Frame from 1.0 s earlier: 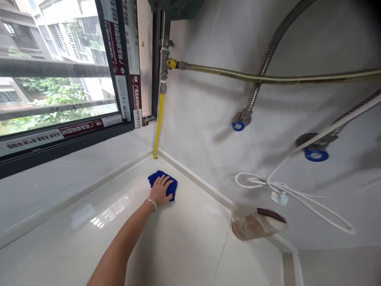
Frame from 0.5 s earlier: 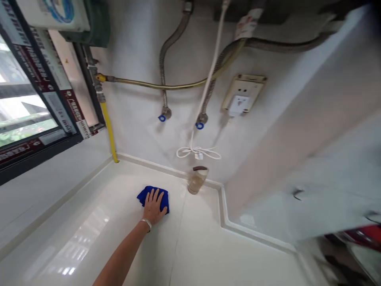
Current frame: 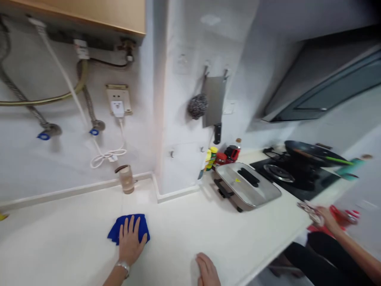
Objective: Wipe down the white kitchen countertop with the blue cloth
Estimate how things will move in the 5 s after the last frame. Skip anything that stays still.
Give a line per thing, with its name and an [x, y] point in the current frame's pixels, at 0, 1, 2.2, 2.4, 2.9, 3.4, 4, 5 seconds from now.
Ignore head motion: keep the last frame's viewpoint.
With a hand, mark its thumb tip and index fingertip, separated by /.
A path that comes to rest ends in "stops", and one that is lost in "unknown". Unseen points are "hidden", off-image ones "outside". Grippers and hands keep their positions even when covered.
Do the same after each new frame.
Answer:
blue cloth: [129, 229] [181, 266] [171, 272] [185, 254] [194, 234] [166, 258] [116, 254] [213, 232]
left hand: [143, 233]/[139, 219] [190, 279]/[194, 256] [185, 284]/[182, 258] [197, 266]/[195, 242] [208, 248]/[205, 226] [175, 272]/[179, 250] [133, 255]/[125, 238] [225, 254]/[224, 229]
right hand: [202, 280]/[196, 259] [232, 262]/[225, 257] [229, 262]/[225, 262] [229, 261]/[224, 261] [229, 259]/[224, 260] [228, 261]/[224, 262] [226, 260]/[222, 260] [234, 258]/[231, 248]

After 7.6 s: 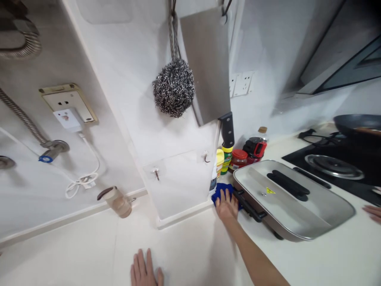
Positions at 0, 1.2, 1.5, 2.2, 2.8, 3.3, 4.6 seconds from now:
blue cloth: [226, 196] outside [330, 274] [330, 253] outside outside [216, 277]
right hand: [220, 199]/[222, 190] outside/[289, 285] [314, 275]/[313, 256] [311, 247]/[317, 236] outside/[249, 284] outside outside/[208, 265]

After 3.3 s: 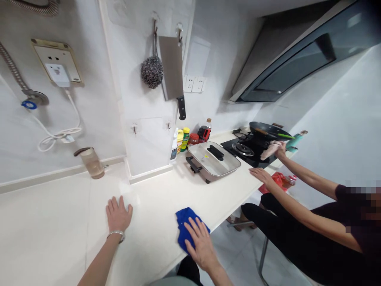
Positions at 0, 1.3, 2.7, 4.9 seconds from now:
blue cloth: [191, 229] [168, 205] [194, 192] [38, 285]
left hand: [128, 206]/[120, 198] [128, 207]/[120, 199] [128, 209]/[121, 199] [65, 267]/[52, 255]
right hand: [188, 240]/[186, 223] [161, 213]/[164, 200] [187, 191]/[193, 184] unknown

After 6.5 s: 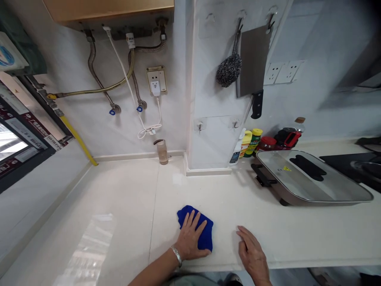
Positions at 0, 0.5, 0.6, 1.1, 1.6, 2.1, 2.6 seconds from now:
blue cloth: [196, 227] [139, 237] [124, 235] [111, 213] [145, 185] [185, 189] [215, 235]
left hand: [208, 256]/[207, 222] [147, 249]/[149, 229] [135, 242]/[133, 225] [127, 208]/[116, 203] [158, 181]/[147, 177] [199, 199]/[192, 183] [231, 268]/[230, 235]

